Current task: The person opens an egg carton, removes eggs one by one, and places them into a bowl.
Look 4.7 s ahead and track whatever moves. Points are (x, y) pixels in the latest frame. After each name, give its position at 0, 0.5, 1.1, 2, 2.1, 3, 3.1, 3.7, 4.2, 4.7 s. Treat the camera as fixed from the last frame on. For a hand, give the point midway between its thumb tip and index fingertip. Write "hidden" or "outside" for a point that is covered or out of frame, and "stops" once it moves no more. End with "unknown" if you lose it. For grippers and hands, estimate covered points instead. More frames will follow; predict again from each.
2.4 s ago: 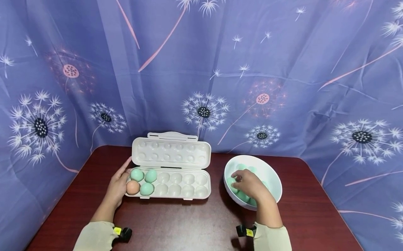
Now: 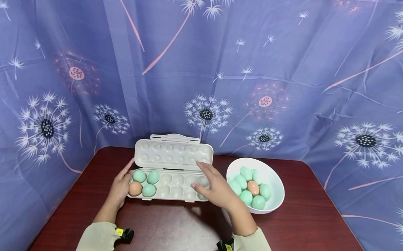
mint green egg: (149, 190) (149, 190) (149, 190) (149, 190) (149, 190) (148, 190) (148, 190) (149, 189) (153, 184) (165, 176)
right hand: (197, 173) (184, 179) (166, 184) (151, 187) (150, 187) (148, 189) (148, 188) (149, 186) (154, 182) (165, 173)

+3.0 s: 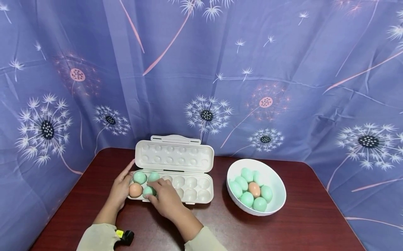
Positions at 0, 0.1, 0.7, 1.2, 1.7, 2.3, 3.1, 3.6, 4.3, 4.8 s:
mint green egg: (149, 192) (149, 192) (149, 190) (153, 186) (165, 177) (185, 171) (211, 168) (228, 165) (240, 166) (236, 171)
right hand: (148, 190) (148, 190) (149, 188) (154, 183) (165, 175) (188, 168) (214, 165) (232, 163) (243, 164) (239, 168)

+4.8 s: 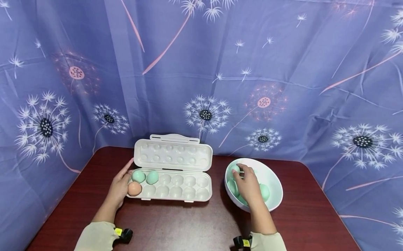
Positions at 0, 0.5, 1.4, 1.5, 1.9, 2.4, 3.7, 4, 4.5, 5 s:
mint green egg: (234, 170) (233, 172) (232, 176) stops
right hand: (237, 167) (236, 169) (234, 174) (234, 174) (233, 176) (233, 176) (222, 164) (210, 166) (193, 169) (178, 172)

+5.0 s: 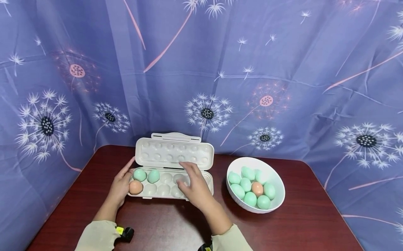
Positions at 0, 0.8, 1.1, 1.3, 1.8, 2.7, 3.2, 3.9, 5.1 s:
mint green egg: (154, 176) (154, 176) (154, 176) (154, 176) (153, 177) (153, 177) (153, 176) (156, 176) (188, 169)
right hand: (180, 171) (159, 175) (155, 178) (156, 178) (157, 177) (156, 175) (157, 175) (158, 174) (189, 168)

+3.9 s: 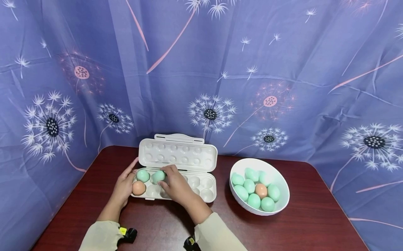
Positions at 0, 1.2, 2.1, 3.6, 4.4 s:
mint green egg: (159, 176) (191, 169) (224, 163) (249, 167) (245, 171)
right hand: (161, 175) (192, 169) (226, 162) (251, 165) (248, 169)

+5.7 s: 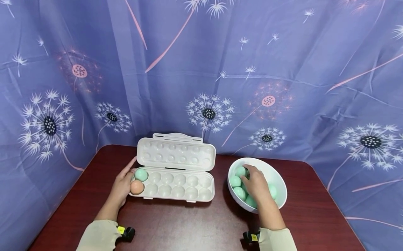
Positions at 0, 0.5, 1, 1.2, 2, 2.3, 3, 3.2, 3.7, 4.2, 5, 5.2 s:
right hand: (244, 171) (244, 171) (245, 172) (244, 171) (247, 163) (247, 160) (230, 162) (228, 161) (214, 166) (199, 169) (174, 172) (167, 174)

